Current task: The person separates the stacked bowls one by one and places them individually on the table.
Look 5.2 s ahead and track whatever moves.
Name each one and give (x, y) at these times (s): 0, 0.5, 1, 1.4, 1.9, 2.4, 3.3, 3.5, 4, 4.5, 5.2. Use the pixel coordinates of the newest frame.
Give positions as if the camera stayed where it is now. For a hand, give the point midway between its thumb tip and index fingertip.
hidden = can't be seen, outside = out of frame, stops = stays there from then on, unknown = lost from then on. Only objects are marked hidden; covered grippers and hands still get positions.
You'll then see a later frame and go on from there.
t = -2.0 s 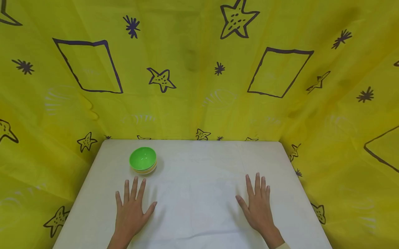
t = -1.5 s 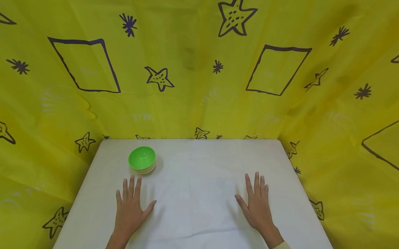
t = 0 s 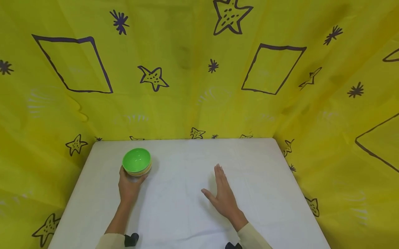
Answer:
right hand: (212, 179) (198, 170) (180, 166) (171, 163) (163, 158) (156, 157) (144, 161) stops

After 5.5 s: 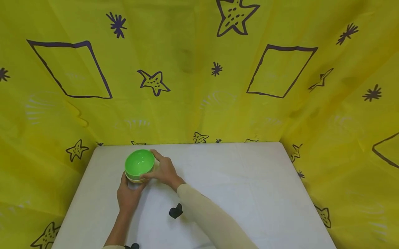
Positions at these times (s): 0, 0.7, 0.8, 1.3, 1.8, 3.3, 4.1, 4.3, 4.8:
green plastic bowl: (140, 163) (153, 157) (157, 158) (176, 157) (188, 158) (211, 158) (223, 156) (225, 157) (229, 161)
right hand: (146, 164) (160, 160) (164, 160) (181, 160) (195, 162) (217, 162) (228, 160) (230, 161) (235, 164)

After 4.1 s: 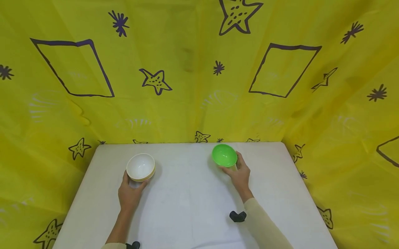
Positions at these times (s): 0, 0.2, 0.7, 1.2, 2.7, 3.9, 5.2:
green plastic bowl: (224, 156) (227, 157) (231, 160) (234, 162) stops
right hand: (229, 160) (232, 161) (236, 164) (240, 166) (243, 159) (208, 158) (190, 162)

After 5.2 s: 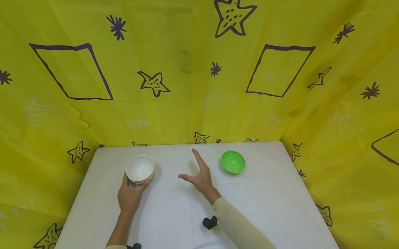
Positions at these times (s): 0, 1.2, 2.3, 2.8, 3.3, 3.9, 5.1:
right hand: (189, 162) (177, 163) (168, 166) (165, 167) (159, 168) (156, 169) (149, 170)

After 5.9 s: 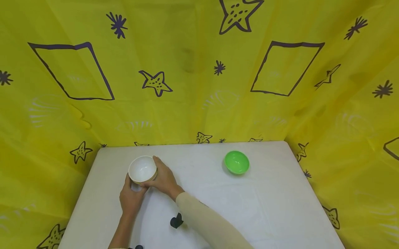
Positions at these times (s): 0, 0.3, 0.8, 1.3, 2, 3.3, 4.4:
white plastic bowl: (142, 169) (142, 169) (142, 169) (143, 169) (142, 168) (162, 162) (195, 159)
right hand: (149, 170) (149, 170) (148, 170) (149, 169) (149, 169) (169, 164) (202, 162)

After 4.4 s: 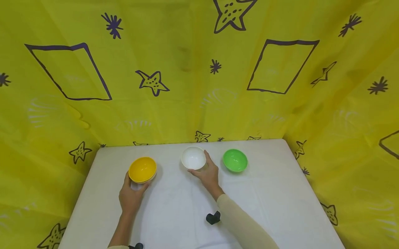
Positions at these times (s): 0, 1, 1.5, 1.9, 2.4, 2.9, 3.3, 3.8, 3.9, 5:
white plastic bowl: (193, 158) (205, 159) stops
right hand: (200, 161) (211, 162) (212, 161) (213, 161) (212, 160) (209, 157) (195, 155) (175, 157) (172, 158) (152, 168)

